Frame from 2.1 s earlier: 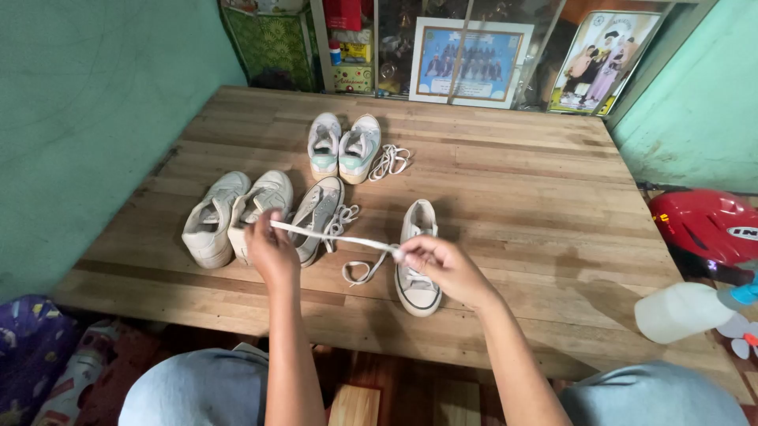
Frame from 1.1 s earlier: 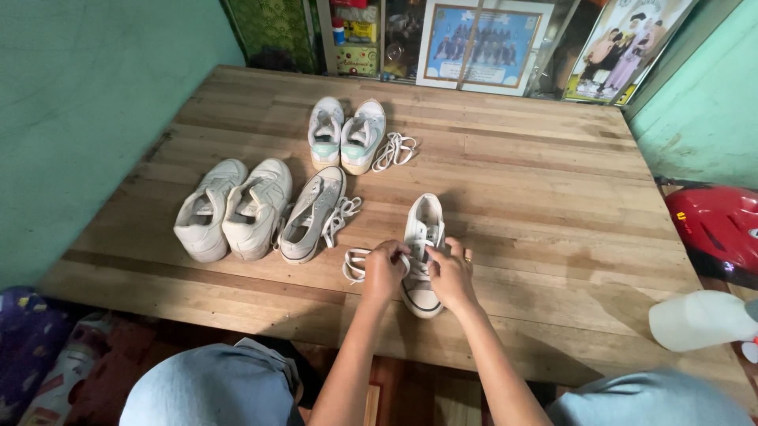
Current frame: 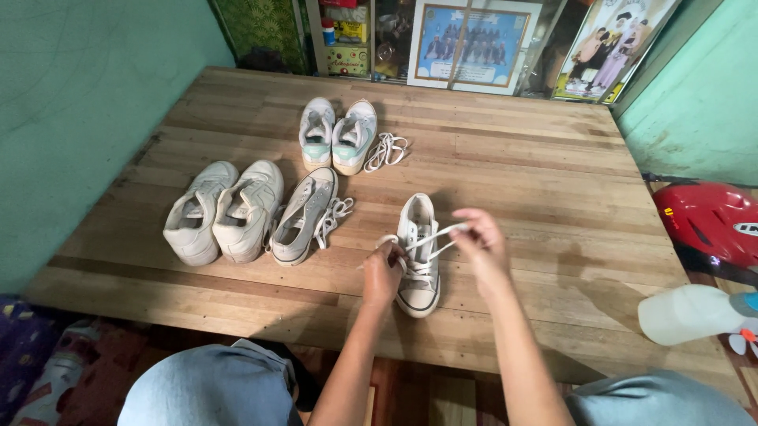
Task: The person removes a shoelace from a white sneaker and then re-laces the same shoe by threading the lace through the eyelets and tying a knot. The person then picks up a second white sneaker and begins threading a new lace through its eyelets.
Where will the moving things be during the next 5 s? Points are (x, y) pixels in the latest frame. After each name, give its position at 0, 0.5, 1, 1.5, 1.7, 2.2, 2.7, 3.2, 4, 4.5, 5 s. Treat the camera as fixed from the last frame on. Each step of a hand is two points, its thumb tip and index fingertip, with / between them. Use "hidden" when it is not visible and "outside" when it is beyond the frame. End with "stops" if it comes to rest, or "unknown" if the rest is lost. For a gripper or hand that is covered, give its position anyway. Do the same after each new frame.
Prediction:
white shoelace: (420, 243) (445, 262) (478, 244) (473, 246) (474, 246) (422, 251) (455, 243) (442, 266) (476, 241) (440, 239) (442, 238)
left hand: (401, 257)/(401, 254) (404, 258)/(399, 257) (403, 258)/(399, 255) (399, 261)/(399, 255) (396, 262)/(397, 253) (417, 276)/(398, 247) (419, 281)/(392, 242) (417, 282)/(392, 246) (413, 279)/(389, 246) (415, 276)/(394, 249) (415, 277)/(397, 249)
right hand: (451, 234)/(454, 218) (494, 243)/(497, 230) (423, 255)/(423, 246) (416, 261)/(415, 253) (416, 256)/(416, 253) (438, 236)/(436, 235) (547, 205)/(545, 205) (464, 234)/(460, 222) (423, 256)/(425, 252) (465, 219)/(468, 215) (474, 213)/(477, 209)

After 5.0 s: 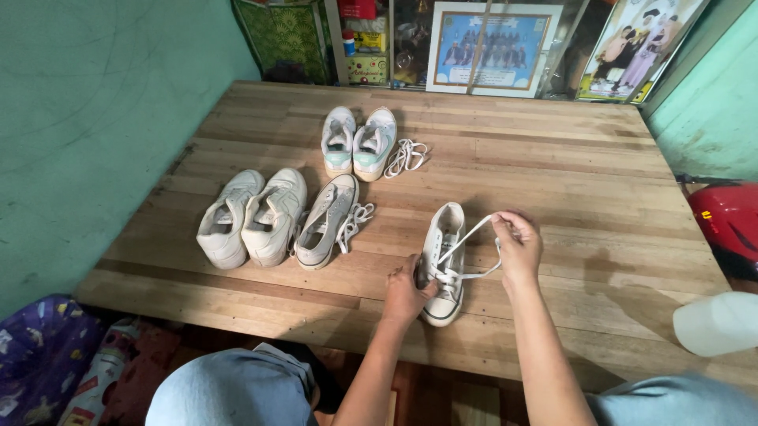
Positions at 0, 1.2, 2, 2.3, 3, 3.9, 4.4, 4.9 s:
white shoelace: (462, 244) (499, 254) (490, 260) (490, 260) (490, 260) (462, 250) stops
left hand: (435, 283)/(418, 255) (431, 275)/(422, 268) (433, 291)/(415, 272) (430, 285)/(416, 283) stops
right hand: (495, 218)/(498, 215) (439, 262)/(442, 258) (444, 294)/(459, 282) (451, 291)/(461, 283) (449, 295)/(461, 256) (454, 259)/(465, 246) (467, 250)/(481, 244) (468, 251)/(482, 246)

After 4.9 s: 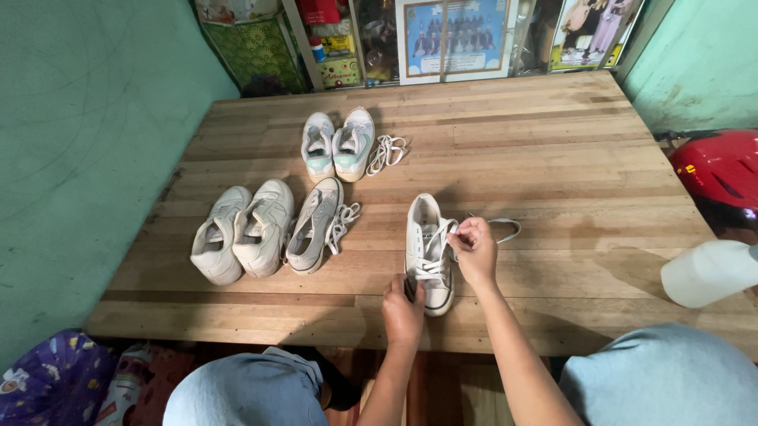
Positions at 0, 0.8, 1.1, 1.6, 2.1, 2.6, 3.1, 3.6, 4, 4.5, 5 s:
right hand: (448, 235)/(460, 228) (449, 236)/(459, 230) (448, 236)/(456, 235) (447, 237)/(455, 237) (447, 237)/(454, 238) (448, 237)/(455, 238) (448, 237)/(455, 238) (449, 237)/(455, 239) (449, 239)/(456, 240) (441, 259)/(446, 253) (437, 280)/(447, 267)

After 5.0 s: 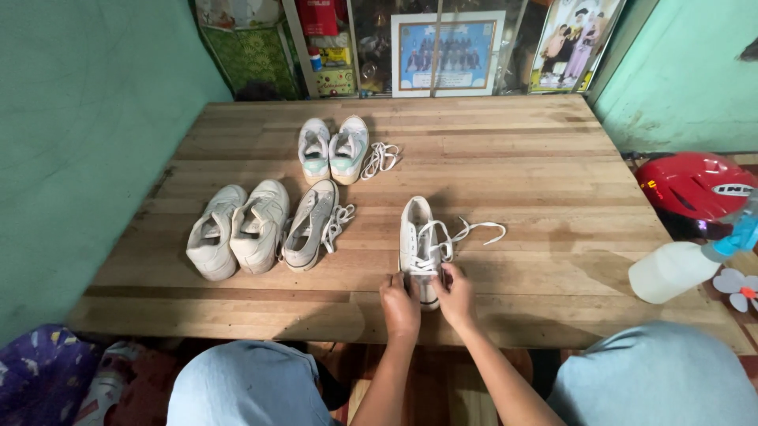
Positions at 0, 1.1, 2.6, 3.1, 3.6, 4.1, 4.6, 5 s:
white shoelace: (448, 241) (444, 233) (425, 258) (423, 255) (415, 253) (432, 263) (440, 275) (433, 251)
left hand: (413, 278)/(404, 276) (426, 233)/(423, 227) (316, 202)/(318, 191) (292, 195)/(284, 180) (272, 195)/(261, 182) (403, 235)/(406, 227) (427, 263)/(431, 243) (435, 259)/(428, 242)
right hand: (432, 277)/(441, 266) (451, 239)/(447, 231) (472, 238)/(462, 240) (512, 209)/(497, 210) (469, 248)/(467, 255) (452, 254)/(456, 247) (439, 244)/(445, 248) (447, 240)/(449, 242)

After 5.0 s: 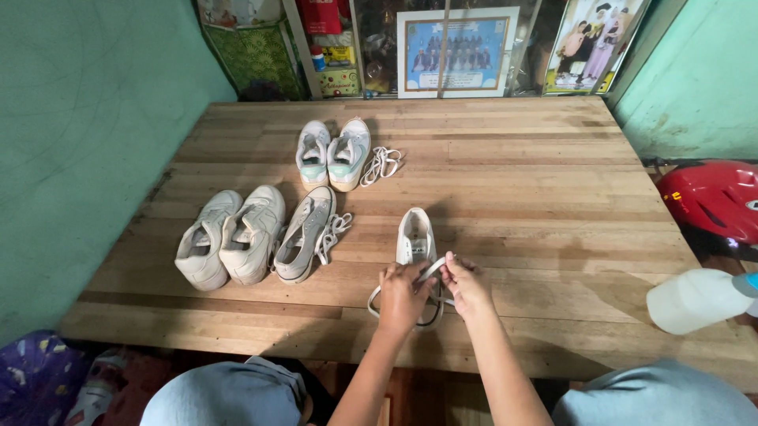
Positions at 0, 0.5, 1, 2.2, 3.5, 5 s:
white shoelace: (431, 271) (426, 277) (427, 282) (409, 231) (414, 203) (432, 243)
left hand: (432, 281)/(425, 263) (408, 270)/(409, 263) (419, 265)/(422, 257) (361, 181)/(355, 177) (385, 130)/(388, 131) (398, 233)/(398, 231)
right hand: (448, 256)/(451, 259) (447, 266)/(439, 264) (439, 268)/(437, 264) (443, 264)/(430, 249) (454, 282)/(453, 258) (452, 249)/(447, 249)

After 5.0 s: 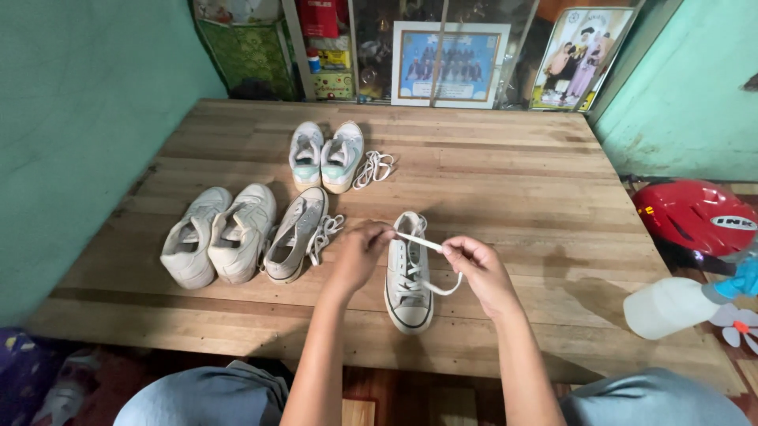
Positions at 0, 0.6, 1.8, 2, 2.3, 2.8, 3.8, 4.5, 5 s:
white shoelace: (426, 245) (402, 271) (376, 239) (377, 238) (381, 249) (400, 287) (399, 278) (406, 268) (414, 240)
left hand: (393, 234)/(393, 232) (300, 201)/(303, 198) (314, 222)/(320, 212) (328, 227)/(330, 217) (329, 235)/(326, 234) (385, 261)/(384, 259) (399, 261)/(395, 263) (407, 268)/(395, 260) (405, 268)/(395, 261)
right hand: (446, 251)/(440, 251) (429, 273)/(413, 266) (409, 254)/(404, 256) (409, 254)/(402, 255) (414, 261)/(411, 266) (414, 265)/(418, 274) (408, 267)/(406, 256) (413, 251)/(415, 247) (445, 193)/(445, 193)

